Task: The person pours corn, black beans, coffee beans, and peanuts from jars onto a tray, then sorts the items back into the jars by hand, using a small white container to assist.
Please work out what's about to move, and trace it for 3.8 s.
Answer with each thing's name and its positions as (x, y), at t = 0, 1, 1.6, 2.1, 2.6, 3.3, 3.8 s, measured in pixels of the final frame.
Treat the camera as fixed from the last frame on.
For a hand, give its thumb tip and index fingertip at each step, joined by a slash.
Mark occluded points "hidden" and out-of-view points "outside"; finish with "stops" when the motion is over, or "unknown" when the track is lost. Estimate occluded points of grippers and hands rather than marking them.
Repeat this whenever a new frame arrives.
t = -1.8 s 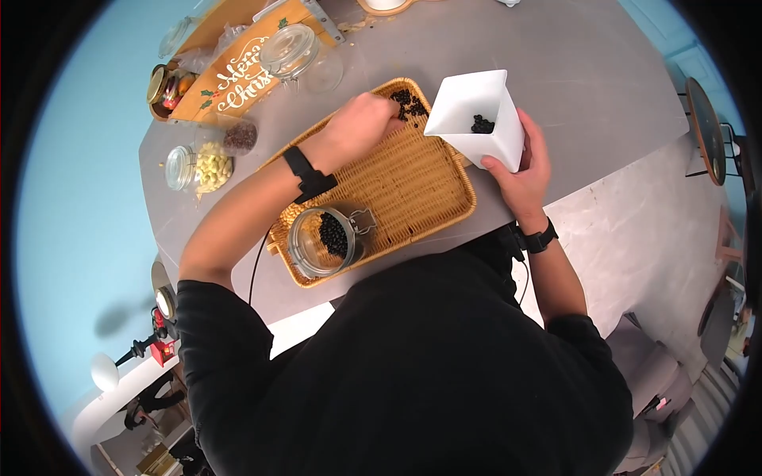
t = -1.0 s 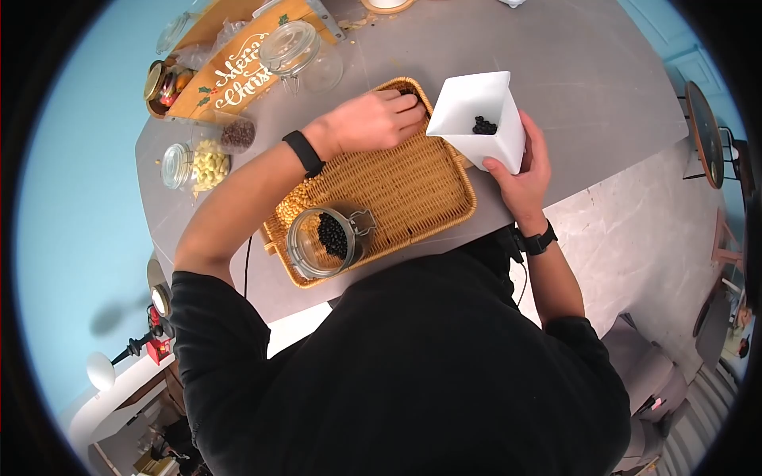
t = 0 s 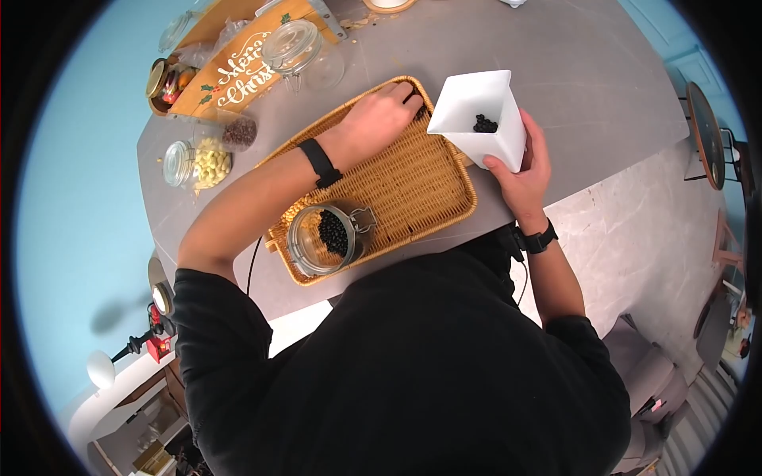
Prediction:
bunch of black beans: (416, 105) (476, 113) (411, 106) (414, 98) (412, 101) (418, 107) (418, 105)
left hand: (402, 115)/(412, 101) (466, 116)/(477, 106) (398, 169)/(430, 170) (380, 124)/(409, 111) (410, 119)/(398, 112) (402, 110)/(401, 98) (415, 114)/(411, 100)

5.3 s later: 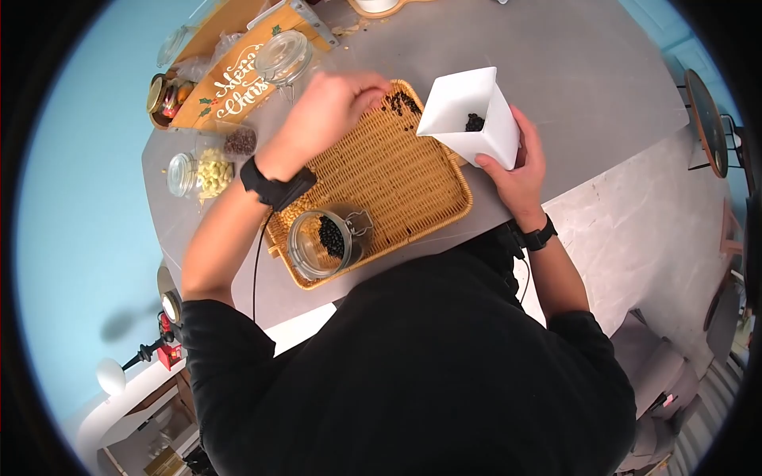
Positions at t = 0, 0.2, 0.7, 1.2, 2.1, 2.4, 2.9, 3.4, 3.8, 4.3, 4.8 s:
bunch of black beans: (400, 104) (400, 104) (406, 105) (409, 107) (408, 110) (407, 115) (407, 116) (402, 117) (407, 117) (414, 118) (444, 105)
left hand: (376, 100)/(388, 85) (367, 127)/(377, 112) (395, 129)/(394, 109) (396, 127)/(407, 115) (387, 121)/(409, 101) (388, 122)/(410, 100) (391, 127)/(410, 105) (393, 134)/(396, 103) (410, 132)/(407, 109) (405, 120)/(412, 112) (437, 106)/(446, 98)

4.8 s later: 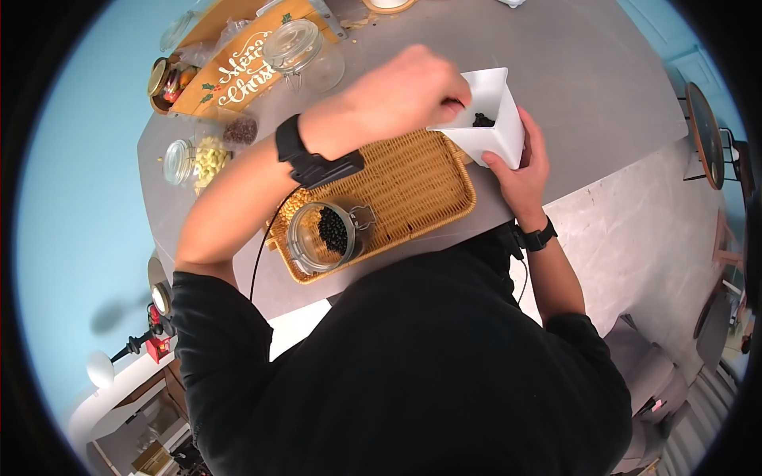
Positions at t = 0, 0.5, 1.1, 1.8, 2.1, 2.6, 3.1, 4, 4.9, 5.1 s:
bunch of black beans: (455, 104) (411, 115) (415, 117) (417, 118) (419, 124) stops
left hand: (449, 104)/(458, 97) (373, 119)/(372, 105) (400, 122)/(408, 102) (396, 120)/(416, 99) (396, 133)/(422, 114) (383, 130)/(394, 103) (385, 126)/(386, 102) (407, 178)/(421, 170) (408, 139)/(420, 116) (398, 139)/(407, 115)

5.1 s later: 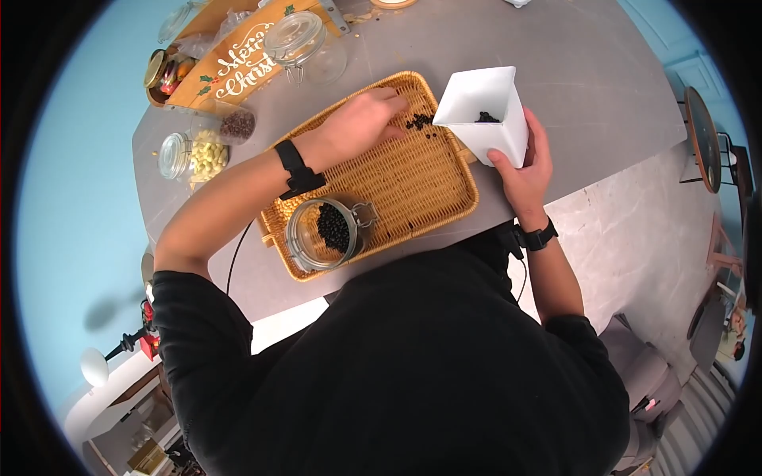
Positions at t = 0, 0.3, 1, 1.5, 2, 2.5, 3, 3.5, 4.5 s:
bunch of black beans: (420, 121) (421, 123) (427, 123) (418, 87) (427, 128) (423, 125) (425, 130) (436, 128) (427, 118)
left hand: (400, 136)/(410, 111) (420, 142)/(421, 116) (425, 126)/(429, 121) (416, 94)/(424, 82) (452, 98)/(461, 87) (409, 139)/(423, 116) (411, 138)/(417, 124) (414, 157)/(438, 154) (425, 136)/(425, 109)

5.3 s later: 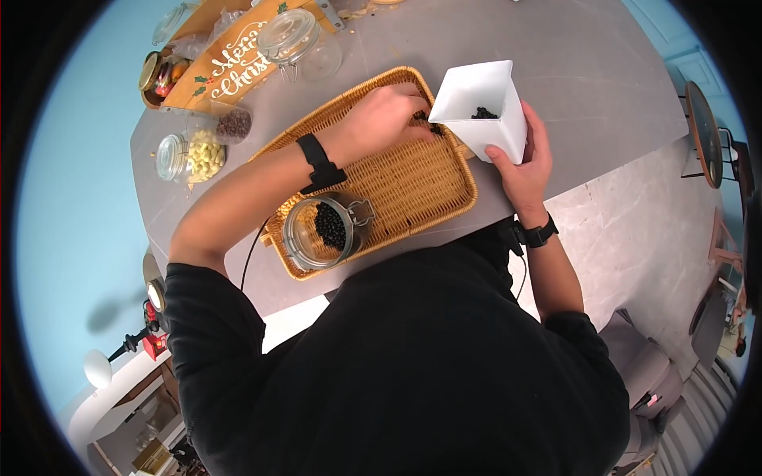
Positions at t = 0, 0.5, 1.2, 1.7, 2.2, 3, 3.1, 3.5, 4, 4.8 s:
bunch of black beans: (421, 117) (421, 109) (414, 99) (484, 113) stops
left hand: (431, 136)/(423, 113) (422, 116)/(420, 105) (410, 98)/(417, 89) (443, 84)/(446, 73) (407, 104)/(414, 94) (413, 117)/(421, 111) (415, 121)/(423, 115) (414, 125)/(419, 119) (402, 113)/(408, 106) (432, 84)/(436, 72)

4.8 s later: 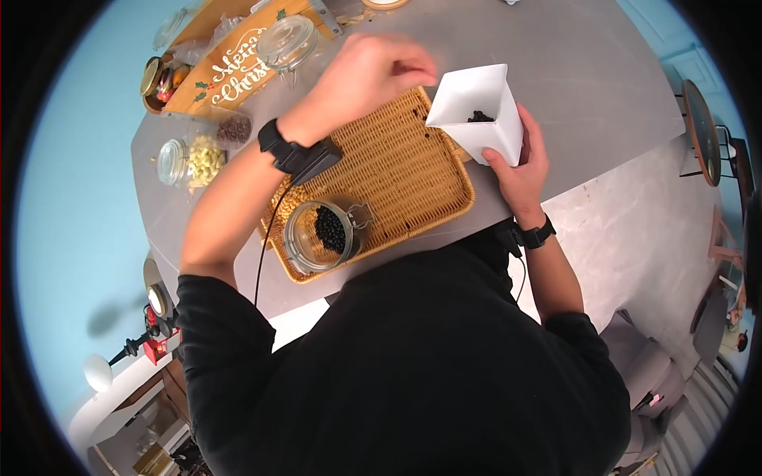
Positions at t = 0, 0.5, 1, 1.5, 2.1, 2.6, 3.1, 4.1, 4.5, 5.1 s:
white square plastic container: (477, 112) (480, 111) (479, 111) (479, 111) (479, 111) (479, 111) (483, 114) (492, 118) (490, 138) (464, 138)
glass clasp jar of black beans: (321, 234) (321, 234) (321, 234) (321, 234) (321, 234) (321, 234) (321, 234) (321, 234) (321, 234) (360, 191)
bunch of black beans: (480, 117) (481, 116) (480, 115) (480, 114) (480, 114) (480, 115) (482, 117) (494, 129) (496, 151) (480, 147)
left hand: (427, 89)/(431, 77) (403, 125)/(409, 120) (407, 127)/(413, 123) (408, 135)/(422, 129) (413, 139)/(419, 132) (405, 125)/(408, 120) (468, 104)/(478, 94) (457, 105)/(464, 89) (320, 256)/(283, 171) (370, 225)/(341, 157)
right hand: (477, 148)/(514, 104) (479, 145)/(515, 104) (479, 146)/(515, 103) (479, 146)/(515, 103) (478, 146)/(515, 104) (479, 146)/(516, 104) (479, 148)/(515, 104) (485, 158)/(529, 114) (492, 183)/(530, 125) (479, 186)/(512, 109)

